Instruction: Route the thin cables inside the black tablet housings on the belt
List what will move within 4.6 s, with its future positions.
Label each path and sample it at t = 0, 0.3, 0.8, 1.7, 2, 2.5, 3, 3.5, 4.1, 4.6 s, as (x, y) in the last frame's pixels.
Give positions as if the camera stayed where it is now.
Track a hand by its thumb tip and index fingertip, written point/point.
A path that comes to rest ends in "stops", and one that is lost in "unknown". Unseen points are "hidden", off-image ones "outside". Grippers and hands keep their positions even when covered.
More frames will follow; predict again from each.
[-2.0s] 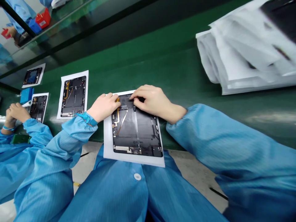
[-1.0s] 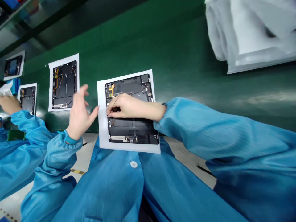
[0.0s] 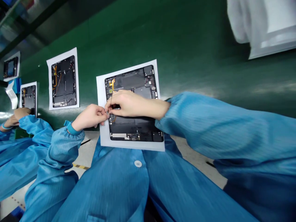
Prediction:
left hand: (108, 117)/(106, 121) (108, 115)/(107, 117) (109, 116)/(106, 117) (109, 117)/(105, 116) (107, 116)/(106, 117) (108, 114)/(105, 115) (108, 109)/(104, 112) (109, 103)/(103, 107) (108, 99)/(102, 103) (107, 97)/(103, 100)
right hand: (111, 110)/(106, 112) (111, 108)/(106, 111) (112, 108)/(105, 110) (110, 109)/(106, 111) (110, 104)/(108, 108) (111, 102)/(108, 105) (110, 97)/(107, 98) (110, 94)/(106, 96) (112, 92)/(107, 94) (116, 93)/(111, 96)

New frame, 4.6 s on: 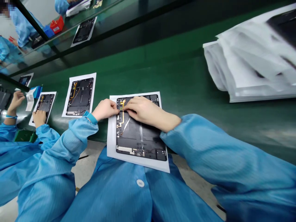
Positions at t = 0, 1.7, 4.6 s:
black tablet housing on white foam sheet: (140, 127) (140, 126) (136, 79)
left hand: (118, 112)/(114, 114) (113, 107)/(107, 111) unknown
right hand: (127, 110)/(122, 112) (163, 86)/(163, 88) (142, 91)/(143, 99)

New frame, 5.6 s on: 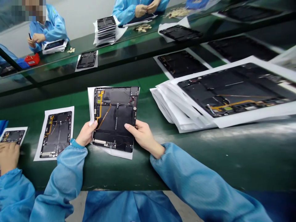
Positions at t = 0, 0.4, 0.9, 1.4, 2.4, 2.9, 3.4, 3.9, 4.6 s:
black tablet housing on white foam sheet: (115, 118) (115, 119) (120, 113) (85, 116) (18, 148) stops
black tablet housing on white foam sheet: (182, 64) (182, 64) (182, 64) (182, 64) (182, 64) (149, 73) (141, 74) (105, 137) (131, 171)
left hand: (98, 122)/(102, 125) (99, 122)/(102, 124) (97, 119)/(97, 120) (62, 121)/(63, 122) (107, 125)/(106, 126) (110, 125)/(109, 128) (108, 122)/(108, 125) (110, 141)/(109, 140) (107, 167)/(102, 167)
right hand: (124, 126)/(121, 126) (124, 125)/(121, 125) (125, 119)/(123, 117) (121, 124)/(120, 117) (117, 129)/(113, 127) (143, 87)/(143, 88) (131, 85)/(129, 82) (107, 150)/(104, 149) (127, 127)/(121, 125)

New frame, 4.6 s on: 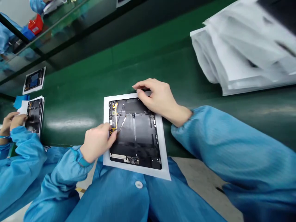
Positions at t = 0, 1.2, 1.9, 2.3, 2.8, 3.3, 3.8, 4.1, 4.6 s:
left hand: (114, 132)/(109, 133) (109, 118)/(109, 118) (109, 118)/(108, 117) (109, 118)/(108, 117) (112, 114)/(114, 117) (117, 114)/(117, 116) (119, 111)/(120, 113) (104, 122)/(107, 121) (108, 127)/(108, 126)
right hand: (139, 92)/(132, 91) (116, 114)/(112, 114) (114, 113)/(110, 115) (115, 113)/(112, 116) (123, 117)/(122, 119) (128, 116)/(128, 119) (129, 114)/(127, 115) (129, 110)/(123, 112) (117, 129)/(115, 129)

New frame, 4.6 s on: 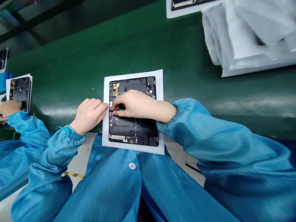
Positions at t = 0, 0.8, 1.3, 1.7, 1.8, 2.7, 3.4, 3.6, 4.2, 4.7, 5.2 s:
black tablet housing on white foam sheet: (133, 111) (133, 111) (133, 111) (133, 111) (133, 111) (133, 111) (133, 111) (133, 111) (133, 111) (133, 111) (134, 117)
left hand: (107, 109)/(105, 109) (108, 118)/(106, 120) (109, 118)/(106, 118) (108, 118)/(106, 117) (108, 115)/(106, 115) (109, 108)/(106, 108) (109, 99)/(104, 100) (109, 99)/(106, 100) (111, 95)/(110, 98) (112, 94)/(110, 93) (114, 142)/(114, 153)
right hand: (114, 112)/(112, 112) (113, 112)/(111, 115) (113, 112)/(110, 115) (114, 104)/(110, 107) (113, 104)/(109, 107) (113, 96)/(109, 99) (114, 94)/(109, 97) (117, 96)/(115, 100) (122, 94)/(122, 99) (123, 95)/(121, 98) (155, 71)/(148, 69)

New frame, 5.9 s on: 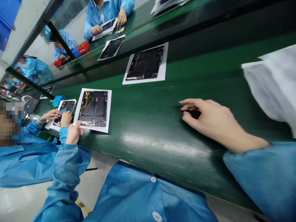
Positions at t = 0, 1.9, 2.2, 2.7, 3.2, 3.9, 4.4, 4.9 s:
black tablet housing on white foam sheet: (146, 64) (157, 123) (157, 151) stops
left hand: (83, 118)/(81, 126) (120, 111)/(129, 117) (128, 151)/(130, 145) (137, 125)/(134, 125) (117, 133)/(117, 133) (127, 130)/(127, 130) (128, 131)/(126, 128) (130, 129)/(130, 127)
right hand: (185, 113)/(179, 106) (181, 134)/(196, 150) (191, 174)/(206, 188) (149, 122)/(151, 126) (129, 119)/(131, 118) (134, 126)/(131, 128) (132, 125)/(129, 128) (141, 131)/(139, 133)

